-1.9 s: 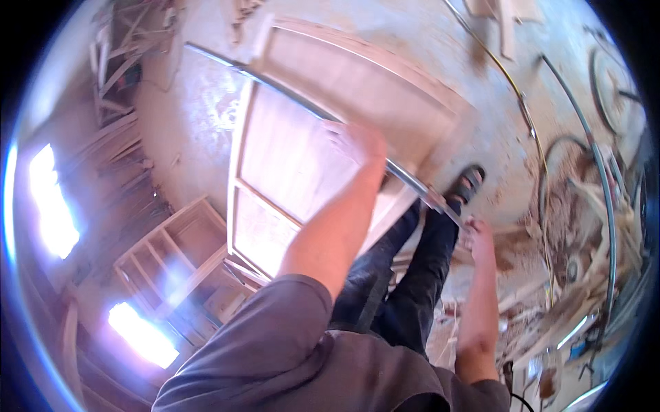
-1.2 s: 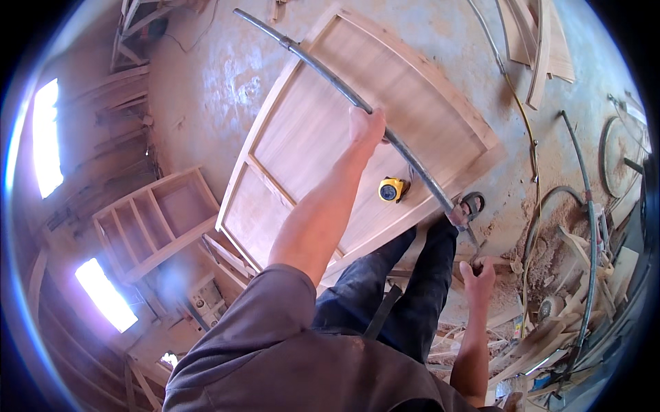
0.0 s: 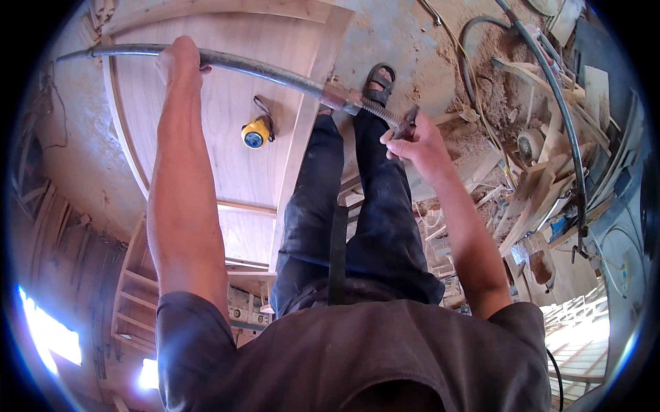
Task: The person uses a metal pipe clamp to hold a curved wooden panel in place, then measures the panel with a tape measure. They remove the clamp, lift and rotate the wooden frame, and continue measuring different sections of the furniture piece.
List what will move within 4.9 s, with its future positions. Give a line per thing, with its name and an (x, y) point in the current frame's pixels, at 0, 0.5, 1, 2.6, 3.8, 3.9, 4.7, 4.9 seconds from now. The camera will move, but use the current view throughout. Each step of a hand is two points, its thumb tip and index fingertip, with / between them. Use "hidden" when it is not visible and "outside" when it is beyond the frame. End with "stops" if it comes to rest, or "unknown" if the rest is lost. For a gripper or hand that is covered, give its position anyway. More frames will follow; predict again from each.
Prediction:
long metal pipe clamp: (217, 59) (216, 52) (218, 37) (217, 52) (236, 64) (236, 63) (236, 83) (243, 90)
silver wrench: (429, 11) (429, 11) (429, 11) (429, 11) (429, 11) (429, 11) outside (400, 9)
left hand: (186, 44)/(190, 50) (189, 38)/(194, 44) (195, 22)/(202, 34) (211, 41)/(218, 50) (228, 59)/(189, 58) (229, 59)/(188, 58) (219, 53)/(191, 53) (217, 55)/(195, 52)
right hand: (394, 137)/(399, 125) (341, 93)/(343, 74) (349, 80)/(340, 56) (364, 88)/(369, 78) (399, 101)/(401, 95) (398, 99)/(398, 94) (426, 10)/(426, 10) (410, 28)/(408, 23)

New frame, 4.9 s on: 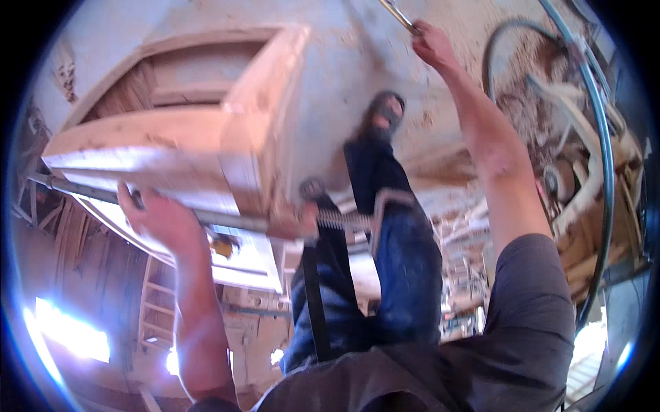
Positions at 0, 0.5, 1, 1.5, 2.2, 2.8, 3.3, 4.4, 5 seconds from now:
long metal pipe clamp: (191, 215) (185, 135) (186, 117) (184, 130) (192, 144) (186, 117) (192, 138) (189, 131) (199, 140)
silver wrench: (400, 16) (419, 258) (366, 264) (377, 405) (402, 174) (363, 292) (370, 364) (368, 353) (382, 369)
left hand: (146, 190)/(127, 183) (137, 160)/(127, 162) (127, 159)/(130, 164) (163, 146)/(139, 150) (163, 151)/(137, 148) (148, 139)/(135, 144) (168, 154)/(143, 154) (169, 157)/(140, 158) (171, 160)/(144, 158)
right hand: (417, 40)/(414, 31) (402, 236)/(396, 238) (360, 247)/(350, 247) (411, 317)/(420, 312) (403, 106)/(420, 103) (365, 261)/(363, 261) (442, 273)/(470, 251) (403, 304)/(407, 294) (488, 279)/(504, 270)

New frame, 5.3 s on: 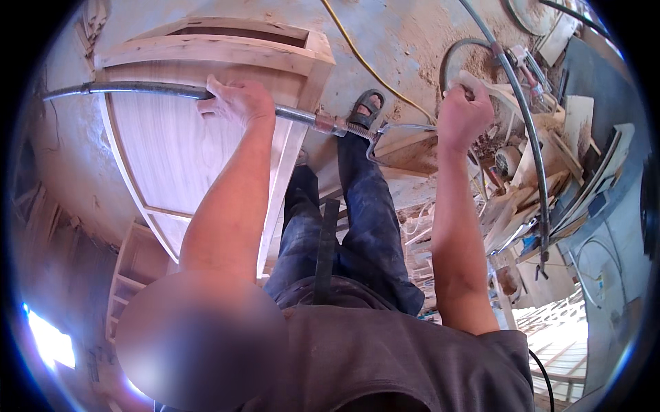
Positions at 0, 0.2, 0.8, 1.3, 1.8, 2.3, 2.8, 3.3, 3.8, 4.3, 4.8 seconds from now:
long metal pipe clamp: (217, 95) (221, 97) (229, 100) (229, 103) (203, 89) (199, 80) (223, 73) stops
silver wrench: (410, 127) (412, 120) (410, 111) (407, 111) (408, 117) hidden hidden hidden hidden hidden hidden
yellow tape measure: (246, 168) (246, 168) (246, 168) (246, 168) (246, 168) (246, 168) (256, 164) (349, 213) (405, 231) (389, 266) (494, 209)
left hand: (234, 86)/(211, 80) (233, 87)/(209, 82) (233, 89)/(207, 83) (232, 89)/(205, 83) (250, 88)/(216, 81) (254, 75)/(219, 71) (279, 168)/(263, 147) (354, 211)/(352, 191) (389, 222)/(385, 203) (388, 237)/(380, 219) (231, 261)/(235, 257)
right hand: (459, 87)/(460, 76) (454, 73)/(456, 64) (437, 60)/(435, 56) (423, 56)/(418, 55) (424, 102)/(429, 100) (437, 112)/(440, 103) (413, 195)/(411, 180) (365, 203)/(356, 183) (401, 212)/(393, 203) (388, 252)/(389, 238) (485, 180)/(493, 173)

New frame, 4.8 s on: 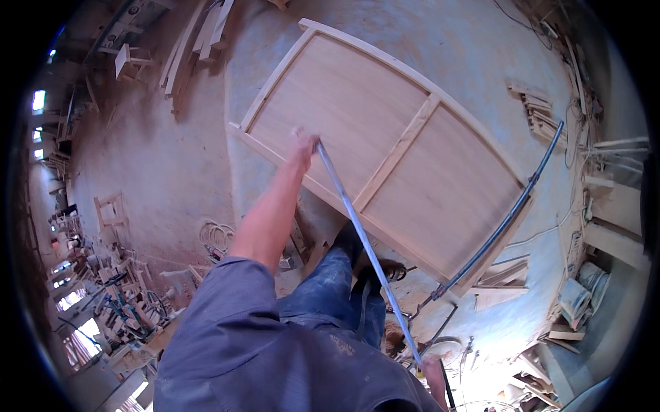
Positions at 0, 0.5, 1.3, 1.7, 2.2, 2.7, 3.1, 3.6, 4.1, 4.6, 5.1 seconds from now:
yellow tape measure: (424, 371) (395, 218) (391, 218) (395, 217) (438, 294) (462, 313) (461, 308) stops
left hand: (315, 137)/(301, 131) (303, 212)/(300, 205) (293, 284)/(288, 277) (285, 284)/(281, 276) (294, 270)/(287, 258) (343, 280)/(336, 264) (367, 285)/(360, 268) (359, 281)/(352, 265) (362, 279)/(357, 264) stops
right hand: (418, 362)/(419, 363) (399, 200)/(396, 207) (390, 200)/(387, 205) (394, 199)/(391, 205) (433, 280)/(429, 284) (458, 305)/(456, 305) (458, 299)/(455, 300) stops

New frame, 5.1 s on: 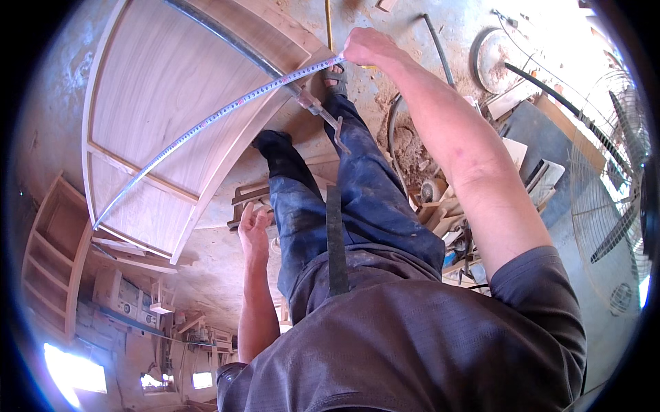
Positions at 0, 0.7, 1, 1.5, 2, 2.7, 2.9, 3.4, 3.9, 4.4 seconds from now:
yellow tape measure: (366, 62) (395, 107) (375, 132) (333, 26) (261, 39) (271, 27) (292, 28) (223, 34) (177, 136) (170, 181)
left hand: (262, 212)/(254, 204) (306, 224)/(294, 213) (309, 231)/(300, 226) (421, 164)/(405, 159) (451, 149)/(441, 148) (434, 155)/(426, 153) (437, 156)/(428, 155) (432, 103)/(419, 105) (425, 108)/(416, 109) (429, 113)/(421, 114)
right hand: (347, 53)/(355, 50) (368, 105)/(371, 102) (335, 131)/(344, 128) (289, 49)/(308, 45) (230, 68)/(247, 59) (261, 56)/(273, 51) (284, 57)/(296, 49) (229, 67)/(238, 56) (175, 163)/(185, 152) (171, 198)/(177, 191)

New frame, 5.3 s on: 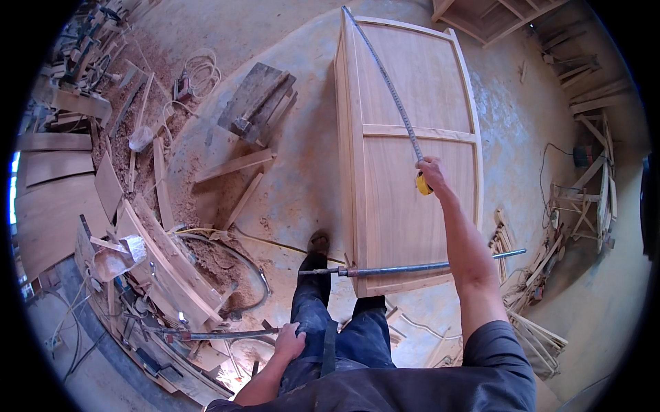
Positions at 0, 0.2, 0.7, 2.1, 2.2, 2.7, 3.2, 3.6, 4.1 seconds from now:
yellow tape measure: (424, 183) (425, 183) (431, 189) (468, 286) stops
left hand: (304, 333)/(297, 324) (305, 333)/(298, 324) (304, 332)/(297, 322) (352, 335)/(346, 323) (355, 336)/(348, 324) (358, 337)/(351, 324) stops
right hand: (417, 165)/(417, 168) (419, 164)/(419, 167) (428, 169)/(426, 172) (471, 279)/(468, 280) stops

